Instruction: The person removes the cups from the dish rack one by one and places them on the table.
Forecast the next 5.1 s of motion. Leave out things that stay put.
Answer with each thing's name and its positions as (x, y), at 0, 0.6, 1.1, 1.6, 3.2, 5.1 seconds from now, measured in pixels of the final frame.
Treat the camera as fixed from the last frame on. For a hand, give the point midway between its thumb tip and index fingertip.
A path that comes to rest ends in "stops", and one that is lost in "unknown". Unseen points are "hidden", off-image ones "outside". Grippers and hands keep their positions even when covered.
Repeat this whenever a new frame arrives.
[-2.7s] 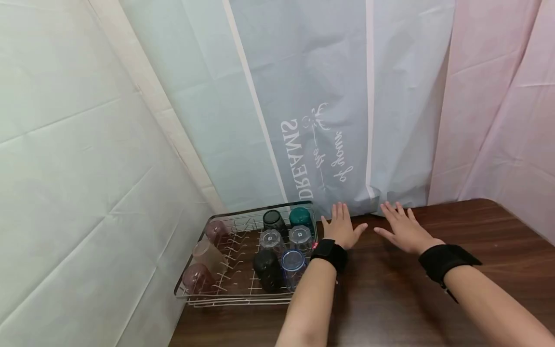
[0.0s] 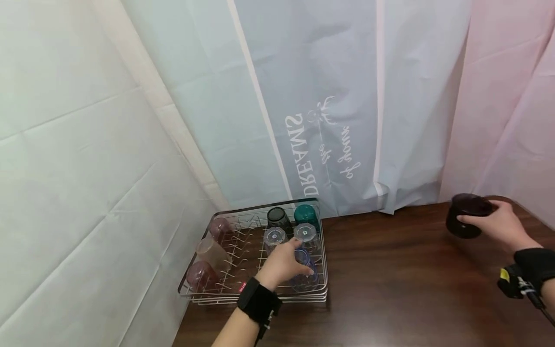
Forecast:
blue transparent cup: (304, 270) (304, 270) (300, 266) (306, 199) (498, 257) (494, 255)
clear faceted cup: (275, 239) (275, 239) (275, 239) hidden (280, 248) (272, 227)
left hand: (312, 258) (309, 263) (302, 259) (295, 203) (283, 240) (272, 217)

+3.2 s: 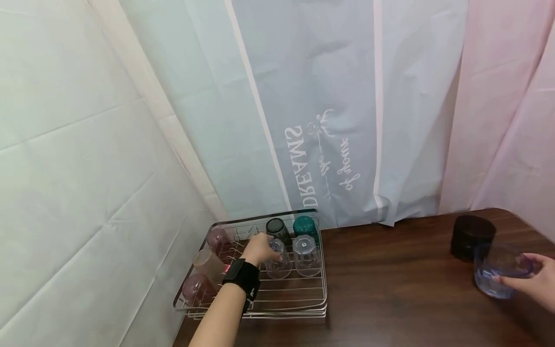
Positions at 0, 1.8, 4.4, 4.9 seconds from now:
clear faceted cup: (278, 259) (271, 237) hidden (518, 300)
left hand: (282, 251) (272, 228) (312, 244) (309, 247)
right hand: (513, 272) (533, 214) unknown

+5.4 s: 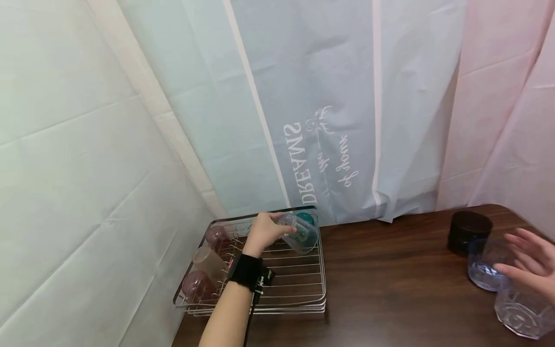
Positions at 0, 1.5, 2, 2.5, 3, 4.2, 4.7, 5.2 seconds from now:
clear faceted cup: (298, 232) (405, 235) (406, 232) (407, 232) (406, 233) (408, 227) stops
teal cup: (306, 225) (310, 233) (309, 230) (310, 230) (302, 219) (362, 222) (419, 253) (415, 256)
left hand: (296, 224) (315, 226) (314, 223) (312, 223) (303, 213) (340, 230) (280, 219) (279, 221)

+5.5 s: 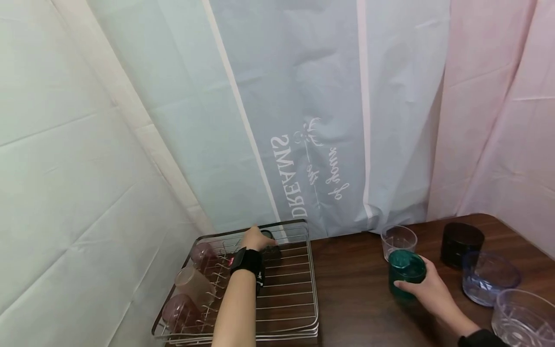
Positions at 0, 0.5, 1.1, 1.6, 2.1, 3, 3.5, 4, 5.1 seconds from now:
smoky grey cup: (270, 245) (271, 246) (267, 235) (309, 233) (361, 252) (436, 299) (431, 311) stops
frosted pale pink cup: (193, 285) (193, 285) (193, 285) (193, 285) (193, 285) (195, 284) (199, 283) (197, 283) (205, 246)
left hand: (271, 239) (270, 241) (264, 227) (295, 236) (352, 266) (196, 284) (197, 282) (193, 279) (189, 243)
right hand: (415, 270) (414, 273) (415, 271) (415, 247) (374, 242) (442, 290) (439, 305) (440, 310) (443, 309)

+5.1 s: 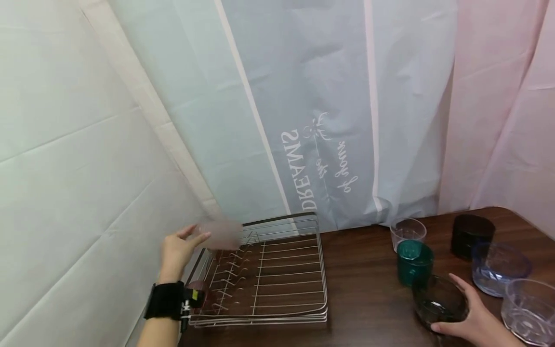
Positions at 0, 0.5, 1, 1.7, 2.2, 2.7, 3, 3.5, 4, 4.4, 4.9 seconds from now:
frosted pale pink cup: (219, 235) (346, 214) (348, 220) (350, 236) stops
dark pink translucent cup: (198, 292) (198, 292) (199, 294) (201, 296) (202, 295) (199, 291) (196, 276) (281, 239) (343, 243) (363, 278) (363, 278)
left hand: (205, 232) (327, 228) (249, 250) (203, 299) (205, 298) (202, 288) (195, 274) (271, 240) (319, 246) (225, 226) (221, 242)
right hand: (451, 300) (374, 230) (358, 219) (357, 239) (360, 240) (363, 238) (365, 234) (352, 240) (354, 238) (369, 274) (372, 280)

